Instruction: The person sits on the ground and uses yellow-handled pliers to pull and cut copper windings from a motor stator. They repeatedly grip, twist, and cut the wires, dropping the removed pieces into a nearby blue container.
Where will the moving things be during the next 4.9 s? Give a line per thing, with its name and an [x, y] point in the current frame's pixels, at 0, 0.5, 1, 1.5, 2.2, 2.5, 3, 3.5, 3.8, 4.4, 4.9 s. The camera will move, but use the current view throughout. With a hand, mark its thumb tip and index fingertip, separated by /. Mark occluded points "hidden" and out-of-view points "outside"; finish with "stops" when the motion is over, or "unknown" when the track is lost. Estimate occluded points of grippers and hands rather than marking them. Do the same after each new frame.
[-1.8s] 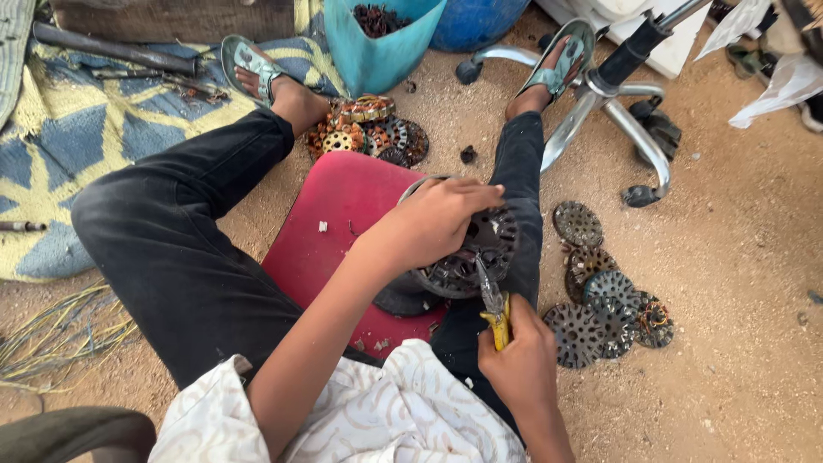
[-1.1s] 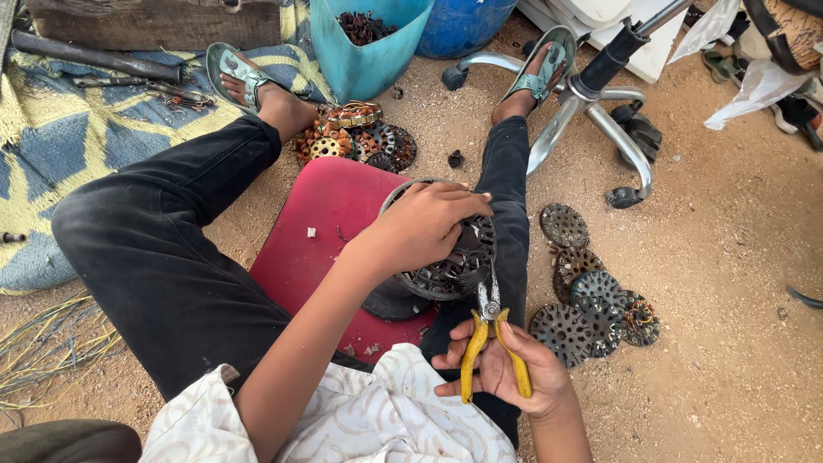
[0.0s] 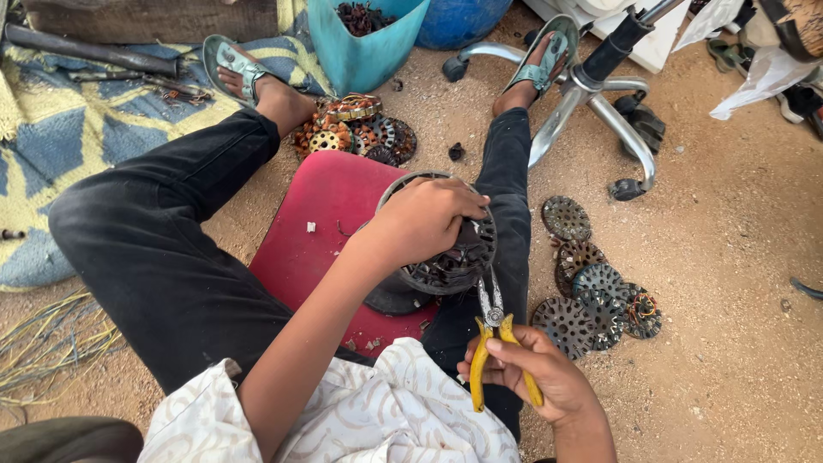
yellow-handled pliers: [494, 322] [488, 311] [485, 313] [483, 314] [484, 316] [473, 310] [471, 298] [476, 295] [479, 295] [477, 288] [494, 284]
dark slotted motor stator: [460, 239] [456, 238] [458, 234] [459, 239] [449, 230] [443, 227] [457, 214] [450, 215] [448, 217] [456, 206] [450, 213]
left hand: [453, 217]/[480, 216] [448, 218]/[474, 216] [462, 226]/[471, 219] [491, 220]/[481, 215] [447, 279]/[448, 272] [437, 269]/[437, 265] [441, 267]/[428, 259] [438, 252]/[442, 247] [437, 251]/[450, 241] [434, 251]/[444, 245] [442, 248]/[458, 234]
right hand: [488, 342]/[474, 345] [513, 340]/[493, 339] [483, 342]/[472, 347] [479, 332]/[498, 323] [501, 330]/[490, 355] [493, 314]/[463, 335] [457, 313]/[478, 316] [459, 313]/[478, 316] [496, 306]/[465, 319] [467, 308]/[486, 305] [481, 296]/[521, 301]

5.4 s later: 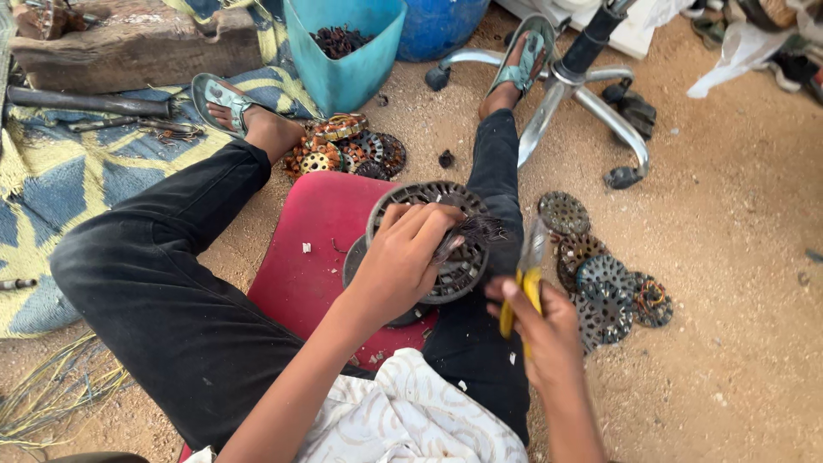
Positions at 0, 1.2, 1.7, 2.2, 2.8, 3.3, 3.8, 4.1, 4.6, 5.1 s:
yellow-handled pliers: [529, 275] [497, 256] [501, 271] [523, 296] [512, 275] [499, 280] [492, 278] [487, 284] [485, 261] [491, 264]
dark slotted motor stator: [445, 219] [440, 225] [455, 222] [456, 228] [453, 223] [436, 224] [435, 233] [433, 231] [441, 238] [442, 239]
left hand: [441, 252]/[452, 225] [359, 79]/[346, 78] [441, 197]/[444, 180] [468, 250]/[468, 236] [448, 201]/[461, 186] [458, 194]/[444, 187] [452, 201]/[450, 196] [454, 202]/[450, 197] [458, 195]/[458, 191] [463, 206]/[465, 199]
right hand: [509, 289]/[501, 286] [475, 267]/[475, 261] [489, 290]/[488, 279] [518, 316]/[534, 311] [516, 291]/[524, 277] [503, 294]/[512, 277] [493, 295]/[502, 285] [483, 293]/[494, 283] [483, 279]/[507, 248] [483, 286]/[504, 298]

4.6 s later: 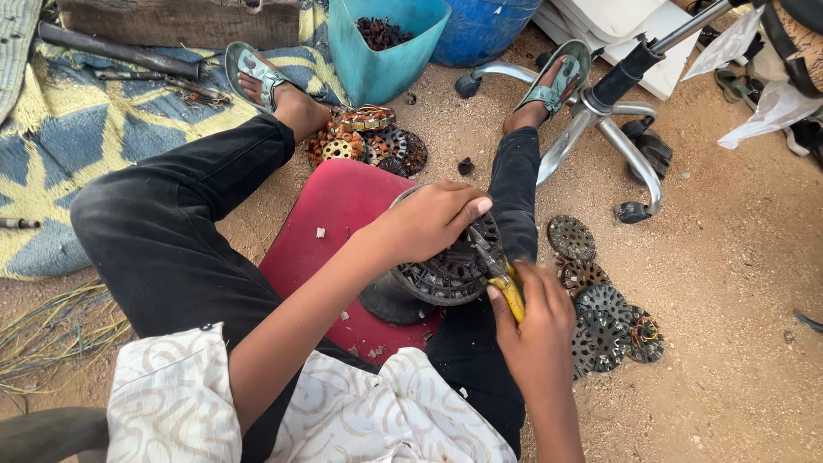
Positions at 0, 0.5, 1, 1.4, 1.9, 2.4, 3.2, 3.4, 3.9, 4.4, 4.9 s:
yellow-handled pliers: [499, 274] [503, 278] [508, 287] [507, 290] [504, 299] [504, 301] [500, 306] [512, 309] stops
left hand: [486, 204]/[483, 201] [487, 216]/[489, 210] [497, 259]/[480, 225] [485, 277]/[480, 258] [489, 270]/[483, 249] [481, 261]/[471, 239] [476, 232]/[473, 213] [476, 233]/[482, 211] [472, 234]/[479, 212] [472, 232]/[486, 208] [478, 224]/[494, 206]
right hand: [495, 291]/[523, 264] [492, 298]/[509, 313] [506, 308]/[504, 309] [518, 320]/[504, 318] [516, 330]/[502, 326] [518, 331]/[506, 332] [502, 327]/[488, 327] [507, 333]/[519, 333] [508, 342]/[522, 332] [510, 326]/[525, 335] [528, 320]/[512, 332]

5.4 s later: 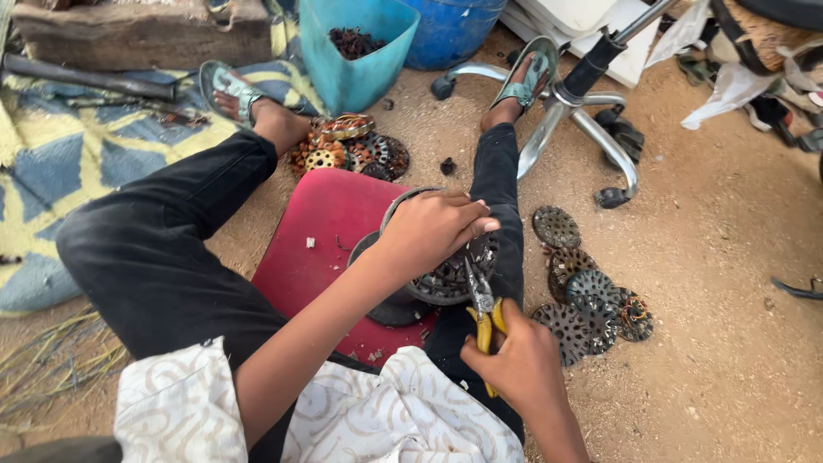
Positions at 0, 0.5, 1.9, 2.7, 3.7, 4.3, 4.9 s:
yellow-handled pliers: [484, 306] [483, 303] [455, 307] [445, 297] [453, 244] [463, 266] [469, 242]
dark slotted motor stator: [458, 244] [450, 249] [444, 245] [431, 237] [391, 219] [407, 227] [413, 225]
left hand: [494, 229]/[480, 219] [488, 263]/[483, 246] [499, 249]/[482, 239] [485, 234]/[471, 226] [457, 176]/[410, 186] [462, 181]/[430, 183] [448, 162]/[427, 178]
right hand: [468, 344]/[500, 331] [503, 325]/[481, 313] [459, 328]/[457, 343] [422, 331]/[434, 332] [457, 264]/[475, 283] [455, 298]/[472, 301] [474, 252]/[480, 237]

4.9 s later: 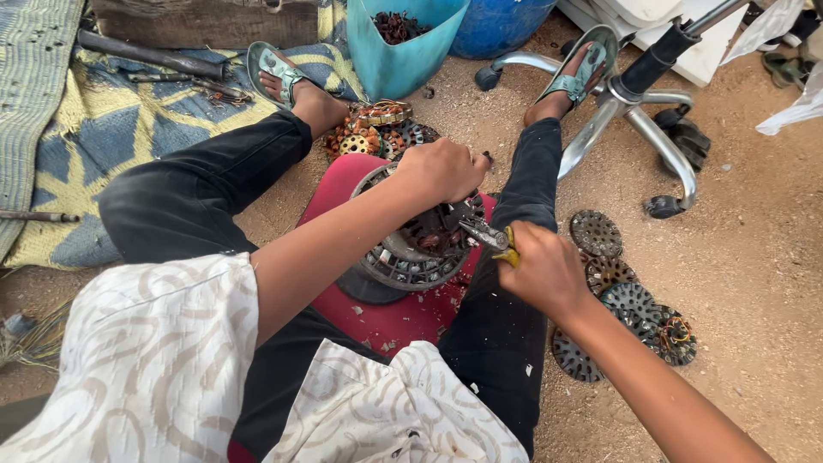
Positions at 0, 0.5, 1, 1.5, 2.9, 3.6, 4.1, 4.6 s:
yellow-handled pliers: [496, 240] [507, 246] [500, 253] [480, 258] [498, 275] [501, 301] [512, 307] [488, 301]
dark slotted motor stator: [441, 219] [441, 219] [429, 222] [414, 223] [436, 232] [431, 231] [417, 225] [407, 233]
left hand: [483, 155]/[459, 171] [491, 166]/[456, 177] [484, 177]/[453, 184] [472, 184]/[442, 186] [491, 195]/[459, 192] [491, 202]/[454, 199] [477, 197]/[448, 198] [465, 204]/[436, 205]
right hand: [501, 252]/[509, 236] [498, 262]/[541, 267] [511, 265]/[507, 278] [506, 256]/[469, 281] [491, 292]/[528, 282] [503, 320]/[504, 320] [530, 336]/[507, 339] [513, 324]/[482, 326]

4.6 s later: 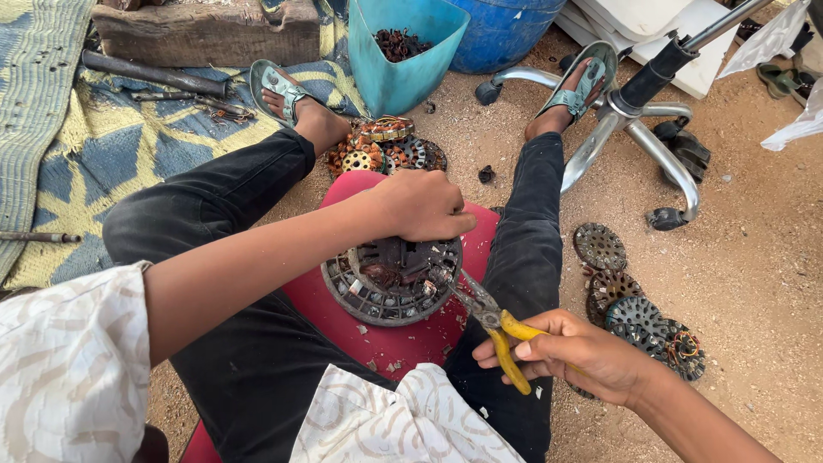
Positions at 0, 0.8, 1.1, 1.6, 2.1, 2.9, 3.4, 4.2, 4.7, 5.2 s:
yellow-handled pliers: [494, 319] [452, 338] [454, 344] [489, 318] [509, 269] [511, 280] [514, 295] stops
dark slotted motor stator: [411, 251] [382, 278] [389, 282] [424, 258] [442, 237] [433, 226] [427, 219] [408, 218] [429, 227] [422, 219]
left hand: [470, 221]/[440, 222] [446, 246]/[423, 244] [455, 252]/[431, 246] [481, 226]/[449, 223] [477, 188]/[446, 188] [470, 188]/[439, 186] [462, 183]/[432, 184] [447, 182]/[420, 186] [463, 188]/[431, 188] [469, 187]/[421, 183]
right hand: [521, 345]/[489, 345] [481, 332]/[457, 371] [477, 334]/[464, 378] [476, 356]/[497, 358] [515, 284]/[527, 267] [295, 324]/[322, 260] [215, 302]/[257, 232] [446, 107]/[473, 69] [388, 252]/[410, 173] [447, 328]/[494, 239]

